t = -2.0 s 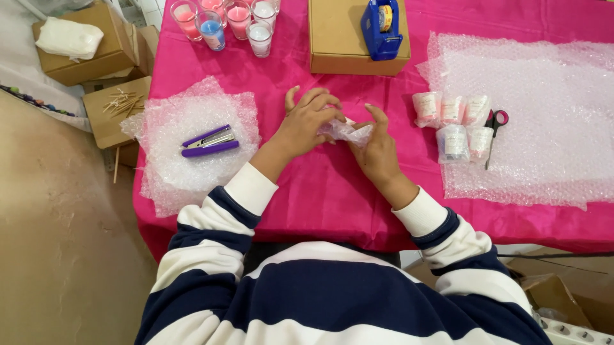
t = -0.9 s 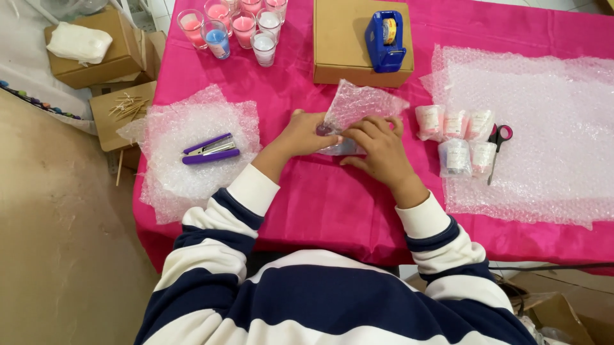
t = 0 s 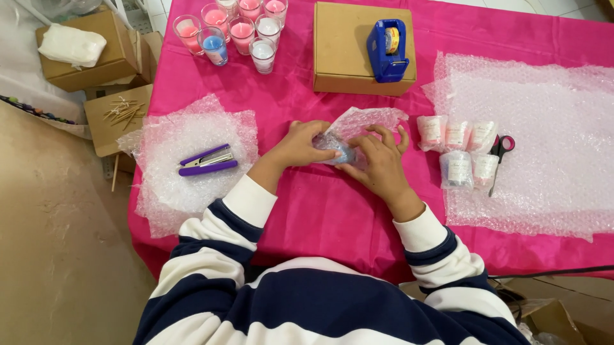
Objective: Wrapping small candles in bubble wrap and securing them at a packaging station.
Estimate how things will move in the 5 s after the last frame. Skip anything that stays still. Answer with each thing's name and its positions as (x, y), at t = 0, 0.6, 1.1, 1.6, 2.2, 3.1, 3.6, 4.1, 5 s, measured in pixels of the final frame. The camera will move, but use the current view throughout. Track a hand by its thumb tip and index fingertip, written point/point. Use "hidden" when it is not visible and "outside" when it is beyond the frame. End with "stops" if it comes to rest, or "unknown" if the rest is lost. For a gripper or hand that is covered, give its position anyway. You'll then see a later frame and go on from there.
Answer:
blue glass candle in bubble wrap: (340, 150) (340, 152) (342, 155) (345, 159) (348, 155) (354, 150) (357, 148) (357, 147) (356, 140)
left hand: (335, 158)/(333, 134) (336, 138)/(335, 130) (333, 172)/(344, 145) (329, 167)/(341, 143) (336, 161)/(343, 139) (349, 161)/(354, 134) (353, 148)/(359, 129) (356, 147)/(361, 125) (349, 149)/(355, 122)
right hand: (340, 166)/(348, 144) (341, 169)/(346, 146) (343, 168)/(348, 147) (363, 139)/(377, 121) (377, 130)/(386, 121) (379, 133)/(385, 122) (378, 136)/(379, 132) (378, 137)/(380, 133) (354, 153)/(369, 138)

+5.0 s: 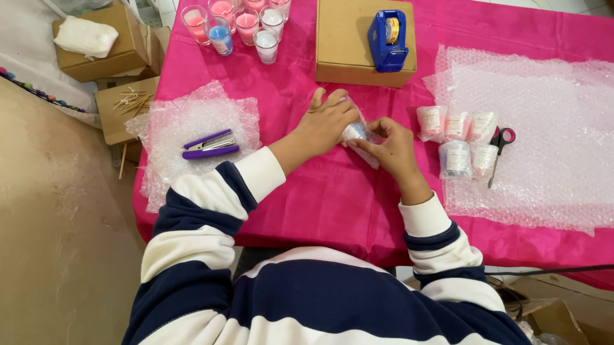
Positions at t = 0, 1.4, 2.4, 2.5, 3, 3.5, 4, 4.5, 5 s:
blue glass candle in bubble wrap: (356, 132) (345, 128) (342, 122) (343, 121) (339, 113) (334, 106) stops
left hand: (350, 141)/(356, 115) (318, 79)/(336, 94) (337, 121)/(349, 126) (336, 122)/(349, 124) (333, 114)/(342, 116) (329, 108)/(338, 109) stops
right hand: (354, 144)/(369, 130) (359, 137)/(360, 123) (355, 123)/(352, 104) (367, 106)/(370, 80) (413, 51)/(409, 53) (388, 60)/(401, 51) (398, 44)/(403, 48) (404, 42)/(407, 47) (404, 54)/(407, 58)

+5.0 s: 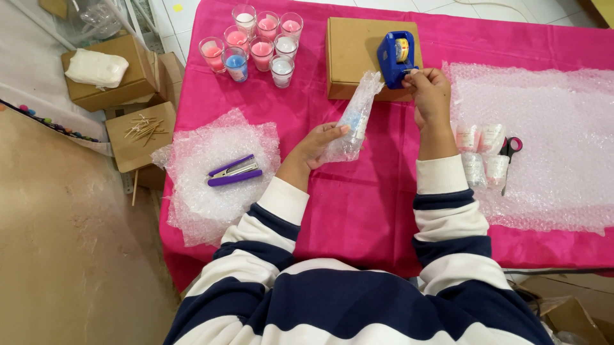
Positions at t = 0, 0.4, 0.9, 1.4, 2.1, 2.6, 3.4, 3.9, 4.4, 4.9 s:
blue glass candle in bubble wrap: (352, 124) (353, 125) (350, 125) (345, 111) (347, 111) (348, 113) (347, 110) (350, 113) (348, 115) (354, 112)
piece of clear tape: (409, 71) (409, 74) (389, 92) (373, 109) (357, 114) (355, 114) (350, 113) hidden hidden hidden
left hand: (347, 127)/(351, 128) (344, 128)/(349, 129) (342, 128)/(347, 129) (347, 117)/(343, 109) (353, 119)/(346, 108) (354, 121)/(346, 109) (344, 115)/(344, 112) (346, 116)/(349, 116) (344, 116)/(350, 117) (310, 95)/(358, 114)
right hand: (413, 71)/(416, 74) (413, 74)/(411, 78) (386, 92)/(385, 94) (375, 108)/(376, 102) (358, 116)/(367, 90) (356, 115)/(367, 94) (353, 112)/(369, 96) (355, 116)/(364, 98) (355, 123)/(361, 102) (364, 113)/(359, 104)

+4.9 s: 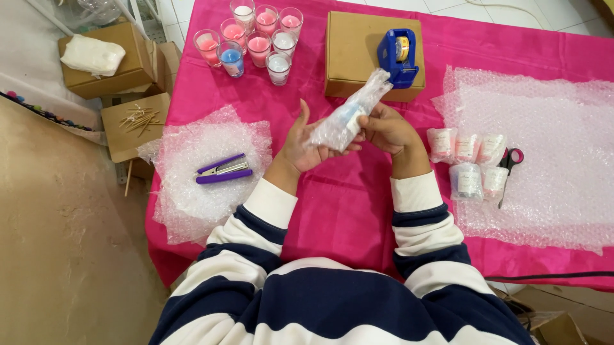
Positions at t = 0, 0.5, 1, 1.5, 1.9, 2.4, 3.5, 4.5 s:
blue glass candle in bubble wrap: (347, 118) (331, 97) (318, 99) (323, 105) (322, 106) (321, 107) (329, 116) (324, 116)
left hand: (301, 99)/(351, 120) (340, 126)/(318, 91) (316, 108)/(304, 94) (320, 111)/(304, 95) (327, 115)/(305, 89) (324, 112)/(311, 93) (329, 119)/(327, 114) (320, 120)/(322, 116)
right hand: (358, 119)/(353, 109) (356, 98)/(339, 106) (340, 103)/(348, 91) (334, 110)/(334, 99) (334, 110)/(334, 102) (332, 108)/(332, 102) (338, 107)/(341, 97) (330, 115)/(335, 98)

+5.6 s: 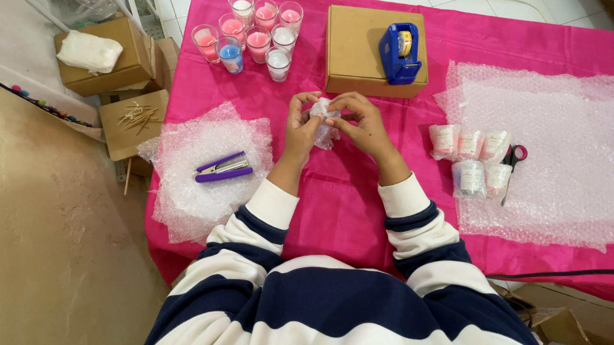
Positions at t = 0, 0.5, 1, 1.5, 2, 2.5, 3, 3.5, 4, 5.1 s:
blue glass candle in bubble wrap: (323, 118) (324, 120) (332, 110) (332, 113) (335, 113) (335, 111) (334, 110) (331, 110) (339, 118) (342, 118)
left hand: (322, 119)/(318, 100) (319, 114)/(316, 95) (334, 120)/(323, 94) (334, 121)/(328, 98) (337, 122)/(329, 98) (334, 121)/(326, 97) (335, 121)/(325, 95) (335, 121)/(325, 96) (347, 135)/(338, 105) (346, 136)/(338, 106)
right hand: (325, 120)/(328, 108) (324, 130)/(329, 118) (332, 129)/(344, 92) (332, 129)/(336, 114) (337, 123)/(338, 108) (337, 122)/(344, 100) (336, 121)/(344, 106) (337, 122)/(341, 113) (345, 114)/(349, 100) (352, 119)/(351, 102)

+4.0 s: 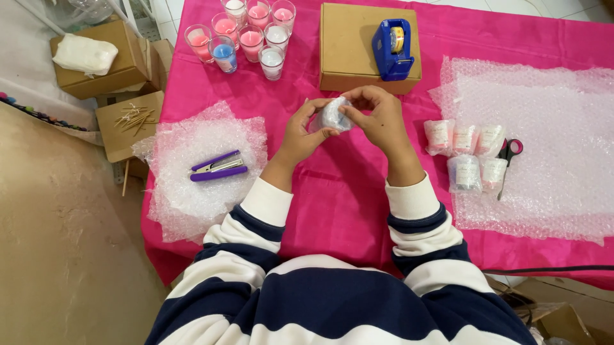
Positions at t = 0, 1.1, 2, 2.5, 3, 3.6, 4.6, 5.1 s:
blue glass candle in bubble wrap: (334, 115) (336, 115) (341, 119) (337, 125) (338, 129) (332, 120) (330, 115) (331, 108)
left hand: (341, 132)/(332, 102) (341, 132)/(333, 103) (342, 137)/(336, 106) (346, 135)/(340, 102) (346, 138)/(342, 113) (339, 128)/(332, 107) (340, 125)/(331, 96) (336, 122)/(321, 91)
right hand: (339, 110)/(343, 97) (346, 116)/(345, 99) (351, 107)/(354, 93) (345, 113)/(345, 109) (343, 116)/(353, 109) (341, 129)/(346, 123) (337, 130)/(337, 120) (334, 123)/(339, 102)

